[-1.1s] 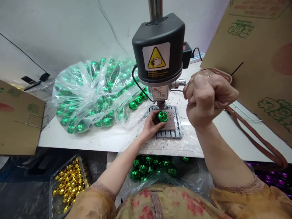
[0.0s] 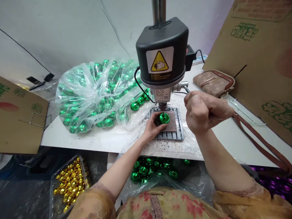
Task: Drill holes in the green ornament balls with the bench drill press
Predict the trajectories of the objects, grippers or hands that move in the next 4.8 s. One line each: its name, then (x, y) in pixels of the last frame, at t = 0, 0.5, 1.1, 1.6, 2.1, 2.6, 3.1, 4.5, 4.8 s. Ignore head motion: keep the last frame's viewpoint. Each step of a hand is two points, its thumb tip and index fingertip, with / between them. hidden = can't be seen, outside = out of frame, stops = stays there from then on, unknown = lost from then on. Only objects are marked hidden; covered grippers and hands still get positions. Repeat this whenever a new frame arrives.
green faceted ornament ball: (164, 119) (167, 165) hidden hidden hidden hidden hidden hidden hidden
green faceted ornament ball: (135, 106) (135, 106) (136, 105) (154, 118) (161, 117) (164, 118) (164, 118) (164, 118) (168, 142)
drill press feed lever: (187, 94) (189, 86) (189, 85) (192, 85) (192, 85) (192, 84) (189, 92) (187, 94) (192, 91)
left hand: (169, 124)/(162, 114) (171, 173)/(168, 153) (142, 103)/(138, 100) (157, 119)/(153, 113) (162, 118)/(157, 112) (166, 123)/(162, 113) (166, 124)/(162, 113) (167, 123)/(162, 113) (172, 146)/(166, 133)
right hand: (190, 98)/(200, 116) (200, 49)/(209, 78) (206, 44)/(206, 81) (218, 41)/(209, 80) (213, 43)/(205, 78) (203, 38)/(208, 79) (202, 63)/(205, 95) (197, 82)/(203, 106) (230, 53)/(211, 86)

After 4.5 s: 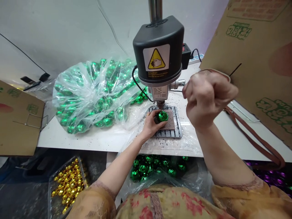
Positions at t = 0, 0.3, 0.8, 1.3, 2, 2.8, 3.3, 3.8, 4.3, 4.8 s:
green faceted ornament ball: (162, 116) (166, 138) hidden hidden hidden hidden hidden hidden hidden hidden
green faceted ornament ball: (139, 100) (139, 100) (139, 100) (138, 98) (153, 113) (195, 181) hidden hidden hidden hidden
drill press feed lever: (184, 91) (188, 88) (185, 85) (186, 87) (190, 87) (209, 78) (202, 80) (194, 83) (188, 86) (184, 86)
left hand: (166, 121)/(161, 111) (171, 143)/(165, 130) (141, 106)/(142, 103) (140, 96)/(137, 95) (148, 111)/(148, 107) (198, 182)/(198, 176) unknown
right hand: (194, 79)/(200, 102) (222, 48)/(207, 82) (204, 46)/(206, 84) (203, 51)/(200, 86) (204, 55)/(200, 88) (202, 50)/(194, 81) unknown

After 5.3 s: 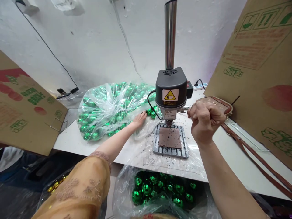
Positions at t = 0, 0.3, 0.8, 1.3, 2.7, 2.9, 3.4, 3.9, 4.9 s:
green faceted ornament ball: (149, 113) (147, 119) (163, 129) (167, 130) (170, 134) (170, 134) (171, 134) (171, 134) (170, 159)
left hand: (146, 120)/(148, 116) (151, 121)/(150, 115) (164, 130)/(161, 124) (169, 133)/(166, 125) (175, 138)/(169, 129) (175, 138)/(169, 129) (175, 138)/(169, 129) (175, 138)/(169, 129) (177, 168)/(171, 152)
right hand: (197, 104)/(198, 121) (197, 104)/(199, 121) (198, 104)/(199, 121) (199, 105)/(199, 121) (198, 93)/(201, 113) (197, 103)/(200, 121) (197, 109)/(201, 124) (195, 116)/(203, 130) (198, 96)/(202, 110)

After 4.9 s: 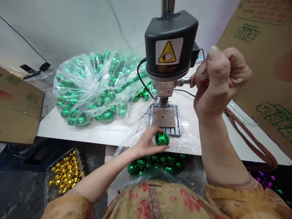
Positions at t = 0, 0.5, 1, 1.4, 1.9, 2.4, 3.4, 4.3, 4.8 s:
green faceted ornament ball: hidden (145, 95) (143, 101) (157, 112) (160, 111) (164, 114) (164, 114) (164, 114) (163, 149)
drill press feed lever: (193, 81) (191, 80) (192, 81) (193, 84) (194, 83) (195, 78) (190, 87) (190, 87) (193, 78)
left hand: (169, 147)/(164, 133) (143, 99)/(147, 94) (144, 98)/(141, 95) (157, 111)/(152, 109) (162, 113)/(158, 106) (167, 117)/(162, 108) (168, 118)/(162, 109) (168, 118)/(162, 110) (168, 157)/(166, 141)
right hand: (214, 49)/(210, 79) (213, 52)/(209, 83) (207, 56)/(205, 86) (215, 54)/(207, 87) (214, 54)/(207, 86) (220, 36)/(206, 72) (201, 81)/(203, 103) (199, 86)/(201, 108) (210, 42)/(209, 82)

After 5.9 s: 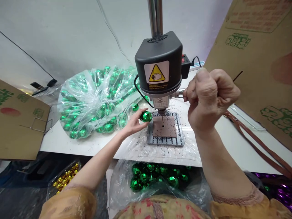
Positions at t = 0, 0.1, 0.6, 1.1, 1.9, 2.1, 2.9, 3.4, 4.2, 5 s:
green faceted ornament ball: (146, 116) (151, 122) (159, 122) (161, 122) (164, 123) (164, 123) (164, 123) (163, 123) hidden hidden
green faceted ornament ball: (136, 108) (136, 108) (136, 108) (136, 108) (136, 108) (136, 108) (136, 108) (136, 108) (134, 104) (152, 117)
left hand: (148, 122)/(148, 109) (152, 126)/(151, 114) (158, 124)/(159, 116) (163, 125)/(161, 116) (166, 126)/(163, 117) (166, 126)/(163, 117) (167, 126)/(163, 118) (166, 126)/(162, 117) (138, 108)/(140, 107) (153, 120)/(152, 110)
right hand: (198, 72)/(198, 100) (198, 72)/(197, 100) (198, 71)/(201, 100) (200, 71)/(201, 99) (196, 90)/(199, 113) (195, 94)/(200, 115) (189, 107)/(199, 122) (194, 82)/(199, 108) (195, 69)/(200, 98) (201, 73)/(197, 98)

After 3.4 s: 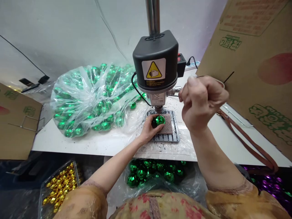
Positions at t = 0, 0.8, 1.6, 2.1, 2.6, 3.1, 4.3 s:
green faceted ornament ball: (133, 106) (131, 102) (149, 115) (158, 119) (160, 119) stops
left hand: (163, 123)/(159, 115) (135, 106)/(138, 105) (150, 117)/(149, 108) (159, 124)/(157, 113) (162, 125)/(160, 114) stops
right hand: (189, 79)/(193, 104) (190, 66)/(194, 95) (195, 70)/(192, 94) (194, 73)/(195, 97) (193, 74)/(197, 99) (193, 72)/(195, 97) (185, 95)/(194, 114)

